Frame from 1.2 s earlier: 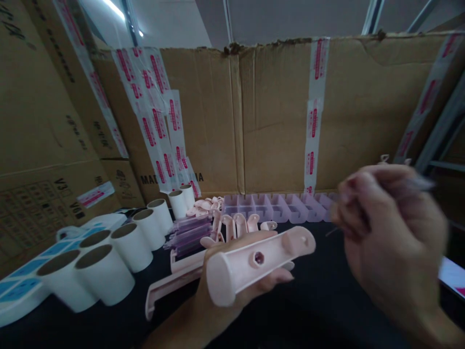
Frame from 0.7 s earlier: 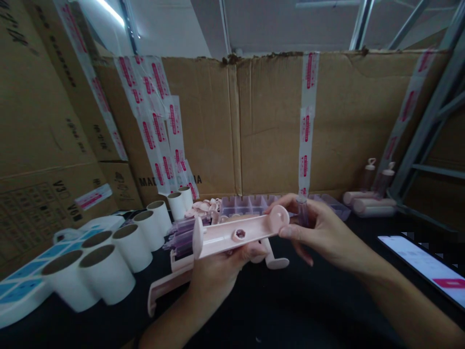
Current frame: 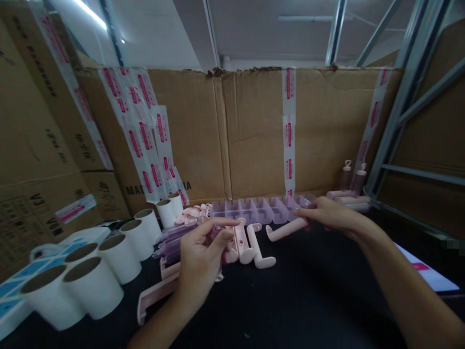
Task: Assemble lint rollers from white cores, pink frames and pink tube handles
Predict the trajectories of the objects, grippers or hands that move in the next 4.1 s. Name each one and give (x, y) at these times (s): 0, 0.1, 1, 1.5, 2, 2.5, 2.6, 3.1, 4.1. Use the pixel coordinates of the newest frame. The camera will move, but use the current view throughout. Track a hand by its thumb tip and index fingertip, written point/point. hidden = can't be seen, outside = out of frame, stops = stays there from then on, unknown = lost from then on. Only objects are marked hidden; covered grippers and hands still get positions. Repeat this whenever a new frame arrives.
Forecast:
pink roller frame: (288, 229) (286, 229) (274, 244) stops
translucent pink tube handle: (217, 233) (213, 231) (208, 246) (217, 248) (219, 213) (247, 234) (244, 241) (242, 245) (193, 218)
pink heart-loop cap: hidden hidden (225, 274) (232, 280) (248, 216) (266, 224) (256, 234) (250, 238) (265, 220)
left hand: (236, 225)/(238, 226) (229, 219)/(234, 224) (204, 210)/(211, 216) (212, 214)/(222, 219) (200, 206)/(204, 209) (249, 239)/(247, 230) (250, 247)/(254, 232) (258, 249)/(252, 241) (201, 211)/(201, 212)
right hand: (293, 210)/(308, 225) (292, 212)/(306, 226) (285, 226)/(291, 228) (286, 231)/(291, 230) (270, 201)/(268, 216) (263, 210)/(264, 227) (258, 217)/(263, 237) (251, 225)/(253, 249) (271, 205)/(269, 231)

